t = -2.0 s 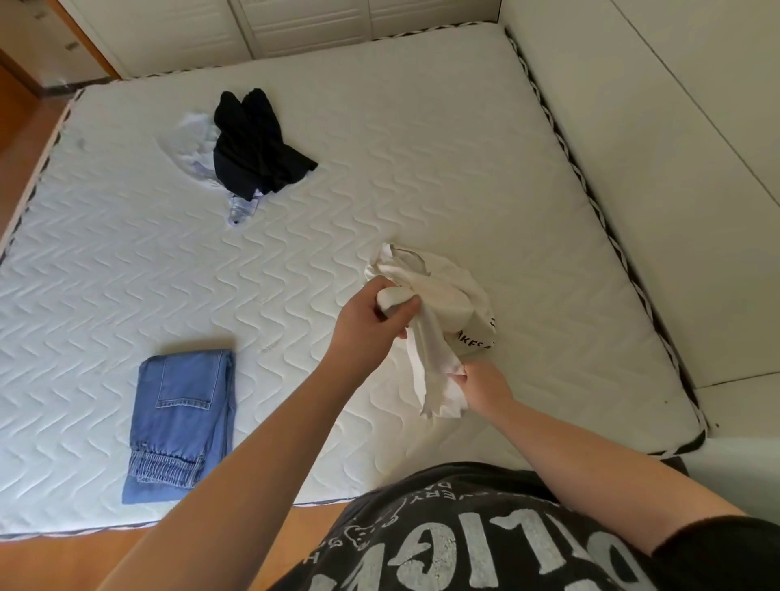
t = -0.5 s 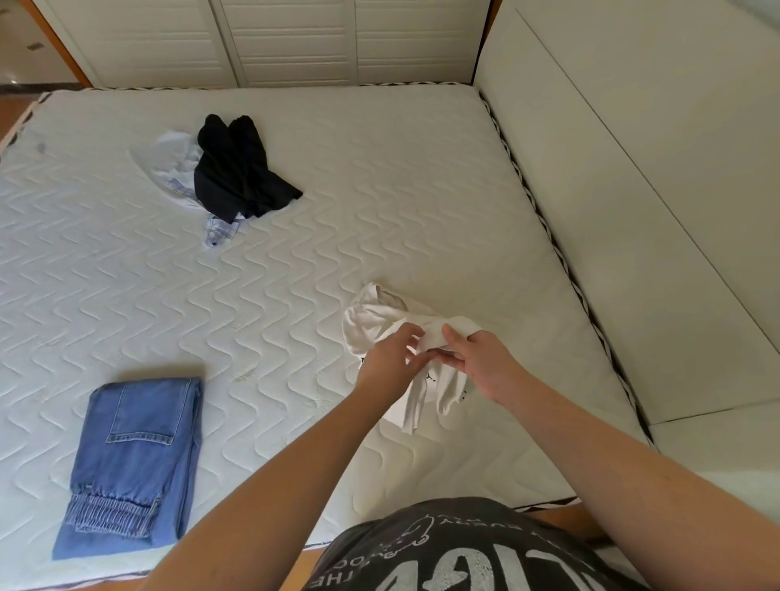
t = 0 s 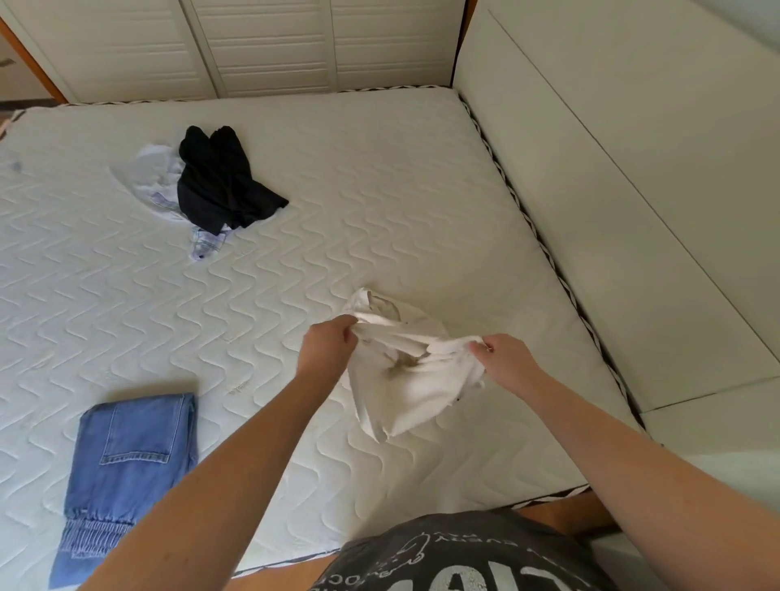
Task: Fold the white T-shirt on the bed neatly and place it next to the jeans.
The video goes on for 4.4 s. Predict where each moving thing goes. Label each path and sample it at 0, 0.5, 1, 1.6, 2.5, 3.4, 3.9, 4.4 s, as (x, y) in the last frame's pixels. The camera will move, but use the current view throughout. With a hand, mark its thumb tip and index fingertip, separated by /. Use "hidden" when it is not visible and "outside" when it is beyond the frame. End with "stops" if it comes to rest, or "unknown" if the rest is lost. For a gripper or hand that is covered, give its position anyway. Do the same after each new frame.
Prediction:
white T-shirt with black lettering: (405, 363) (411, 374) (422, 380) (408, 379) outside (387, 314) (394, 352) (399, 383)
left hand: (346, 332)/(356, 324) (278, 391)/(283, 391) (284, 441)/(295, 428) (295, 383)/(295, 393) outside (280, 420)/(279, 426) (288, 496)/(278, 504) (290, 542)/(281, 552)
right hand: (476, 344)/(484, 364) (547, 386)/(530, 385) (552, 397)/(543, 399) (506, 370)/(504, 379) outside (507, 391)/(509, 393) (522, 443)/(532, 448) (538, 481)/(549, 486)

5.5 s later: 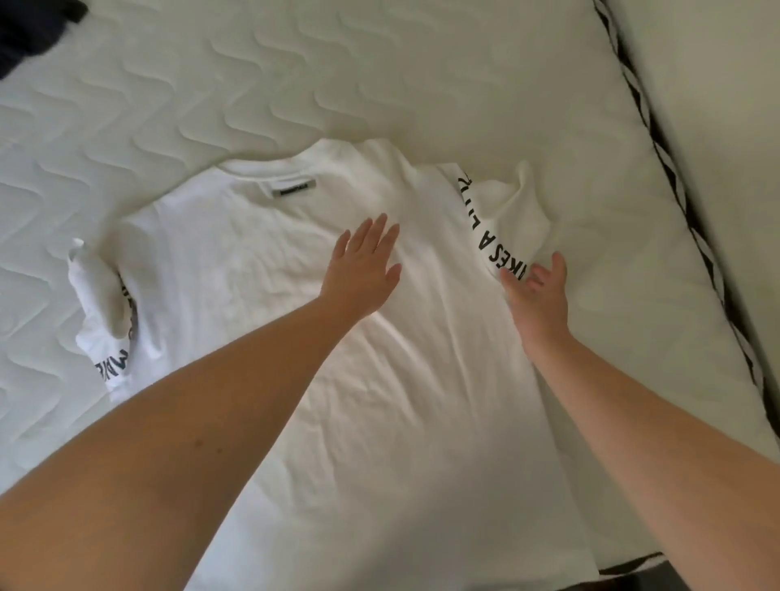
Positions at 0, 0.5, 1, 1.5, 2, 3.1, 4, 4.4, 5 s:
white T-shirt with black lettering: (353, 372) (366, 330) (362, 316) (359, 314) (358, 314) (364, 303) (366, 310) (365, 316) (371, 322)
left hand: (396, 261)/(391, 221) (401, 215)/(389, 174) (398, 218)/(387, 180) (401, 222)/(396, 186) stops
right hand: (501, 270)/(552, 257) (553, 261)/(559, 266) (450, 178)/(461, 155) (478, 196)/(502, 181) (561, 215)/(574, 199) (491, 176)/(511, 183) (534, 266)/(541, 273) (558, 264)/(553, 290) (498, 293)/(515, 282)

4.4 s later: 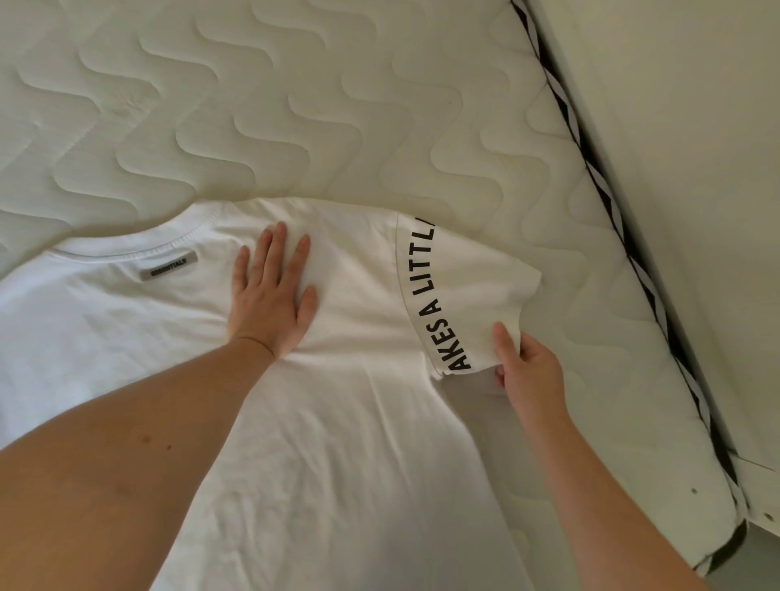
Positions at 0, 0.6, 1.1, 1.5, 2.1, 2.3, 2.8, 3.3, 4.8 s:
white T-shirt with black lettering: (274, 420) (282, 427) (274, 432) (271, 433) (275, 386) (280, 389) (189, 433) (162, 448) (51, 514)
left hand: (311, 285)/(299, 237) (310, 286)/(299, 238) (313, 286)/(300, 235) (280, 261)/(287, 224) (234, 193)/(231, 186) (235, 191)/(229, 180) outside outside outside
right hand: (494, 326)/(491, 355) (429, 370)/(450, 349) (427, 367)/(439, 347) (348, 307)/(355, 263) (379, 212)/(395, 198) (391, 201)/(397, 184) (128, 290)/(110, 257) (30, 276)/(30, 259) outside

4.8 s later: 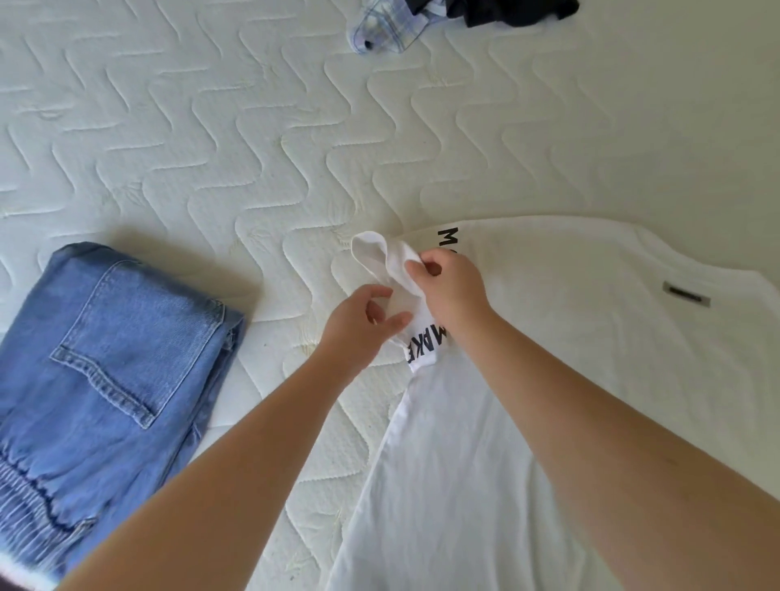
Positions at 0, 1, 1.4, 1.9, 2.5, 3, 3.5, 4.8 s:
white T-shirt with black lettering: (561, 414) (574, 432) (585, 445) (588, 448) (578, 440) (594, 431) (617, 404) (645, 434)
left hand: (407, 312)/(398, 299) (362, 301)/(362, 315) (383, 364)/(364, 351) (391, 355)/(354, 333) (392, 382)/(370, 387) (380, 263)/(362, 267) (478, 223)/(463, 211) (506, 273)/(481, 275)
right hand: (411, 262)/(414, 269) (453, 316)/(439, 303) (463, 362)/(453, 341) (441, 394)/(437, 357) (457, 386)/(439, 369) (459, 341)/(467, 309) (508, 296)/(518, 267) (575, 290)/(578, 295)

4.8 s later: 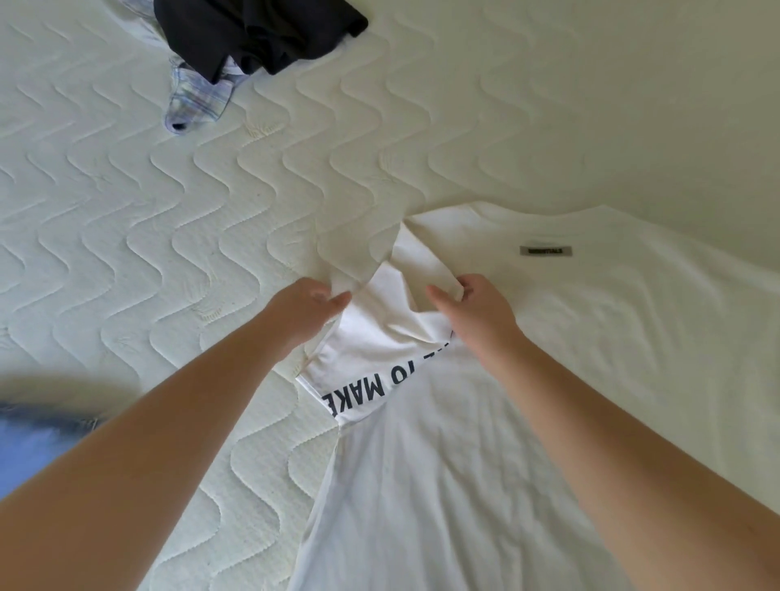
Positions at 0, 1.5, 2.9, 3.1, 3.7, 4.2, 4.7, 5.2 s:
white T-shirt with black lettering: (536, 408) (552, 497) (570, 500) (591, 506) (602, 532) (600, 568) (611, 590) (600, 558)
left hand: (353, 295)/(342, 302) (436, 394)/(427, 371) (485, 450)/(474, 426) (512, 437)/(509, 425) (353, 513)/(355, 498) outside outside outside
right hand: (429, 286)/(443, 288) (556, 349)/(543, 335) (565, 372)/(540, 358) (603, 357)/(570, 343) (452, 525)/(452, 556) outside outside outside

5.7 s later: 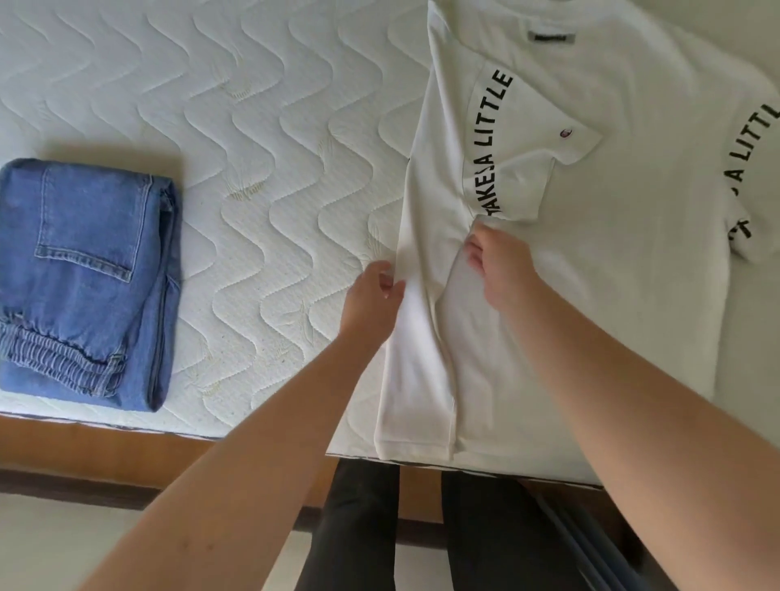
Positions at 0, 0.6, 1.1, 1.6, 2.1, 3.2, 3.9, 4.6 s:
white T-shirt with black lettering: (561, 256) (560, 245) (558, 206) (561, 176) (558, 182) (566, 214) (569, 259) (560, 268)
left hand: (401, 282)/(391, 267) (427, 171)/(411, 167) (436, 115)/(427, 108) (425, 104)/(426, 114) (419, 114)/(427, 117) (421, 106)/(423, 114) (410, 368)/(403, 369) (398, 434)/(401, 428)
right hand: (471, 224)/(471, 236) (515, 168)/(503, 197) (468, 48)/(465, 45) (429, 2)/(444, 20) (437, 27)/(443, 27) (487, 141)/(491, 150) (449, 354)/(464, 371) (447, 430)/(458, 443)

